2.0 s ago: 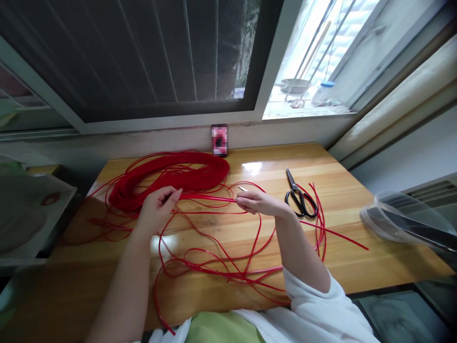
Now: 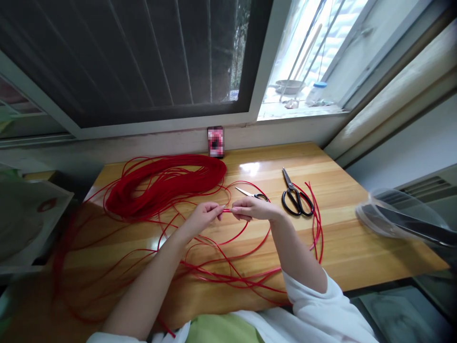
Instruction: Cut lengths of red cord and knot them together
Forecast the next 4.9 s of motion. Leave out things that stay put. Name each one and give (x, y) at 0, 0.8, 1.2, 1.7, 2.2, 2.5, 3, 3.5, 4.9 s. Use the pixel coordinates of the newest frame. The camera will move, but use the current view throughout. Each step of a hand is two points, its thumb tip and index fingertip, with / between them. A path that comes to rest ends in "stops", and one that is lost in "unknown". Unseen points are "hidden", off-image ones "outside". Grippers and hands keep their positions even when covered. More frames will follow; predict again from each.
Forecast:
bunch of red cord strands: (227, 211) (222, 208) (215, 203) (215, 200) (209, 196) (214, 199) (216, 200) (199, 188) (216, 192)
small black-handled scissors: (254, 196) (254, 196) (252, 197) (253, 197) (228, 226) (228, 216) (228, 215) hidden (255, 199)
left hand: (224, 204)/(218, 218) (222, 207)/(222, 217) (213, 200)/(212, 213) (213, 200)/(215, 209) (206, 196)/(209, 205) (211, 200)/(212, 209) (214, 200)/(215, 211) (197, 190)/(199, 200) (213, 196)/(216, 201)
right hand: (233, 209)/(241, 218) (224, 205)/(226, 215) (262, 202)/(262, 197) (250, 206)/(251, 206) (236, 231)/(225, 240) (235, 220)/(221, 227) (232, 222)/(229, 227) unknown

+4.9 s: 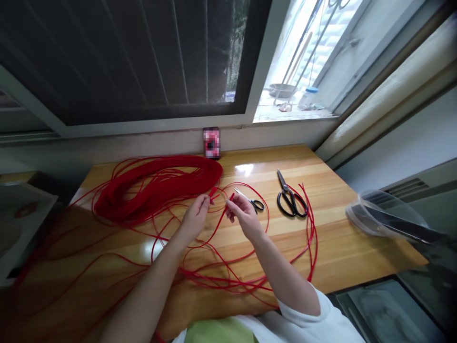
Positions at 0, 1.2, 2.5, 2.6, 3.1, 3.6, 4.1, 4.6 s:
bunch of red cord strands: (212, 195) (222, 190) (236, 194) (238, 193) (240, 198) (239, 198) (238, 198) (238, 194)
left hand: (210, 199)/(213, 204) (221, 195)/(222, 205) (234, 198)/(230, 213) (237, 198)/(233, 213) (235, 204)/(235, 217) (232, 206)/(233, 216) (228, 207)/(230, 217) (229, 205)/(227, 217)
right hand: (228, 201)/(231, 204) (223, 197)/(219, 198) (229, 193)/(220, 194) (234, 191)/(225, 194) (248, 185)/(241, 188) (251, 185)/(241, 183) (254, 184)/(241, 181) (237, 194)/(226, 190)

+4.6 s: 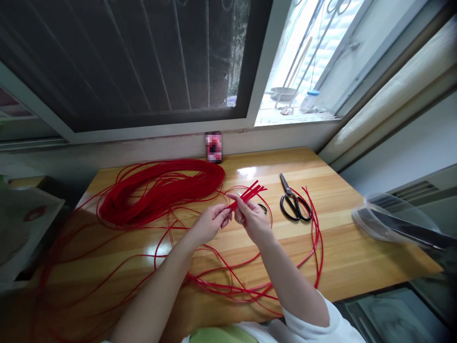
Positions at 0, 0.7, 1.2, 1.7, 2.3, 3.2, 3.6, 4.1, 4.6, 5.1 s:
bunch of red cord strands: (241, 198) (243, 202) (259, 203) (255, 201) (237, 204) (241, 203) (244, 199) (212, 195) (227, 200) (233, 203)
left hand: (232, 209)/(231, 221) (227, 211)/(224, 222) (206, 220)/(201, 230) (199, 220)/(197, 227) (230, 210)/(228, 220) (223, 213)/(219, 224) (212, 218)/(206, 229) (205, 207)/(201, 215) (227, 205)/(225, 215) (225, 218)/(222, 227)
right hand: (240, 197)/(229, 193) (259, 189)/(251, 195) (328, 179)/(323, 187) unknown

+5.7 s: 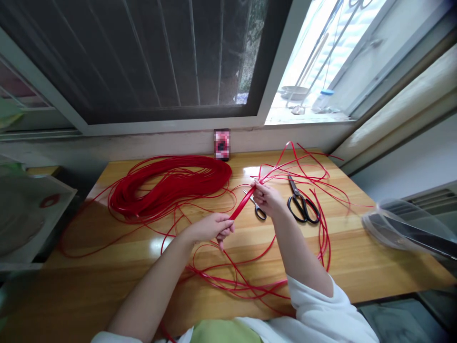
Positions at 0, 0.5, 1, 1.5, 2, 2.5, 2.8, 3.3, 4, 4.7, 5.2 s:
bunch of red cord strands: (242, 204) (226, 199) (216, 199) (224, 200) (226, 202) (212, 193) (220, 190) (237, 202) (233, 204) (232, 208) (237, 209)
small black-handled scissors: (258, 209) (260, 209) (250, 221) (237, 238) (237, 236) (253, 217) (247, 213) (242, 212) stops
left hand: (239, 221)/(233, 231) (230, 206)/(229, 214) (218, 198)/(222, 199) (224, 205)/(230, 204) (227, 206)/(231, 204) (218, 196)/(220, 200) (225, 200)/(224, 205) (239, 214)/(239, 222) (231, 211)/(234, 219) (228, 218)/(231, 225) (209, 228)/(208, 235)
right hand: (256, 181)/(254, 186) (264, 217)/(266, 215) unknown

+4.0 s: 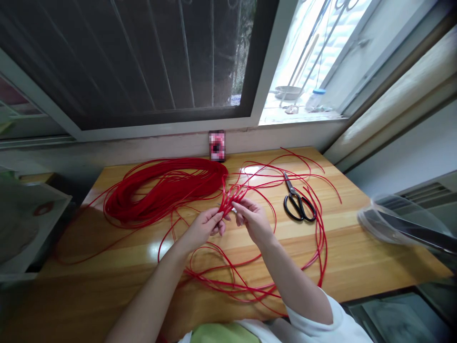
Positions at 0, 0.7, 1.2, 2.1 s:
bunch of red cord strands: (227, 206) (226, 209) (232, 211) (212, 219)
left hand: (225, 213)/(229, 220) (222, 219)/(226, 227) (204, 231)/(204, 237) (210, 226)/(211, 231)
right hand: (234, 204)/(232, 202) (229, 211)/(223, 196) (264, 189)/(262, 190) (254, 271)/(248, 265)

